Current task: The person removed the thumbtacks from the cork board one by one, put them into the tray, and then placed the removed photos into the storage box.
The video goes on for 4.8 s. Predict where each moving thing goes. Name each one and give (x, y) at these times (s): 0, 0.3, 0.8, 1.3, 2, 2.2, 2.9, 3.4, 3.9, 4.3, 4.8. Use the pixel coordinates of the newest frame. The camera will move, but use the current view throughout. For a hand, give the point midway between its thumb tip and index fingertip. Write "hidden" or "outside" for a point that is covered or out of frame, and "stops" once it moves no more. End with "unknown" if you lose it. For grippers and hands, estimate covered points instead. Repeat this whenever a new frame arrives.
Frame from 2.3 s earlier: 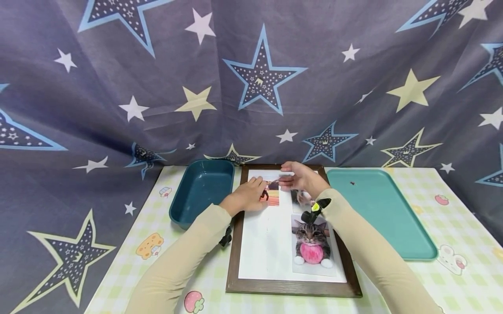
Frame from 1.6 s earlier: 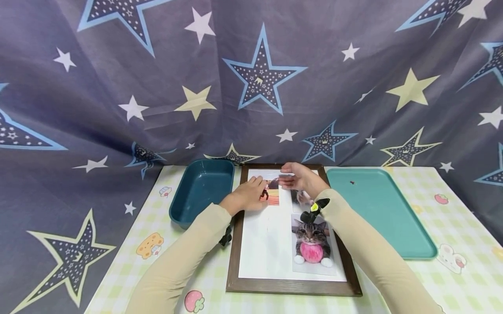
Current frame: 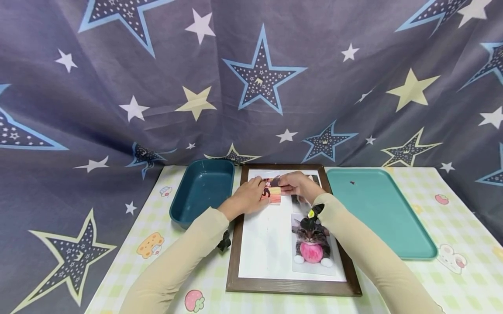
photo of a person running on a track: (269, 190) (269, 190) (267, 190) (267, 190) (265, 189) (266, 186) (257, 177) (245, 173) (234, 170) (225, 174) (219, 177)
left hand: (261, 190) (256, 185) (206, 161) (175, 172) (176, 180) stops
right hand: (272, 182) (271, 182) (273, 183) (272, 182) (271, 181) (271, 180) (264, 172) (253, 167) (241, 164) (231, 166) (224, 170)

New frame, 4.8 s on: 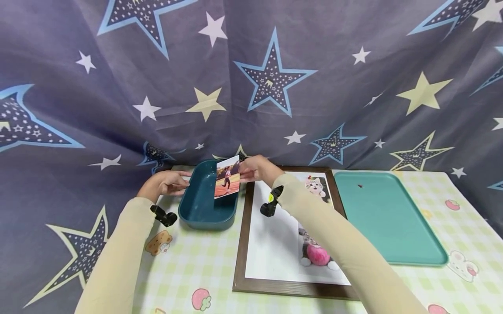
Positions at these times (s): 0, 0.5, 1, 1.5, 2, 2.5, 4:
photo of a person running on a track: (227, 177) (225, 179) (224, 180) (222, 183) (219, 185) (216, 187) (210, 191)
right hand: (232, 170) (231, 170) (230, 170) (227, 172) (227, 173) (221, 174) (219, 174)

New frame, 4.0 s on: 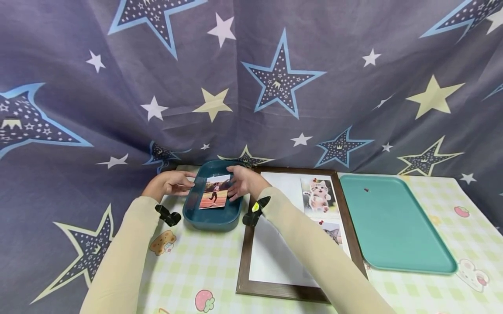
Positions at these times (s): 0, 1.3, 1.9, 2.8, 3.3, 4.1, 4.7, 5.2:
left hand: (190, 180) (190, 180) (190, 180) (190, 180) (189, 179) (196, 164) (271, 174) (301, 189)

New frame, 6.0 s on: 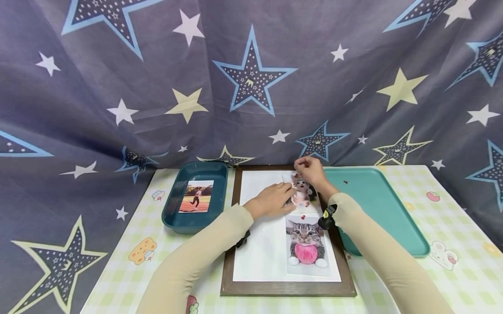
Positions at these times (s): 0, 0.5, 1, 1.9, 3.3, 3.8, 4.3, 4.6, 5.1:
right hand: (288, 164) (290, 170) (290, 174) stops

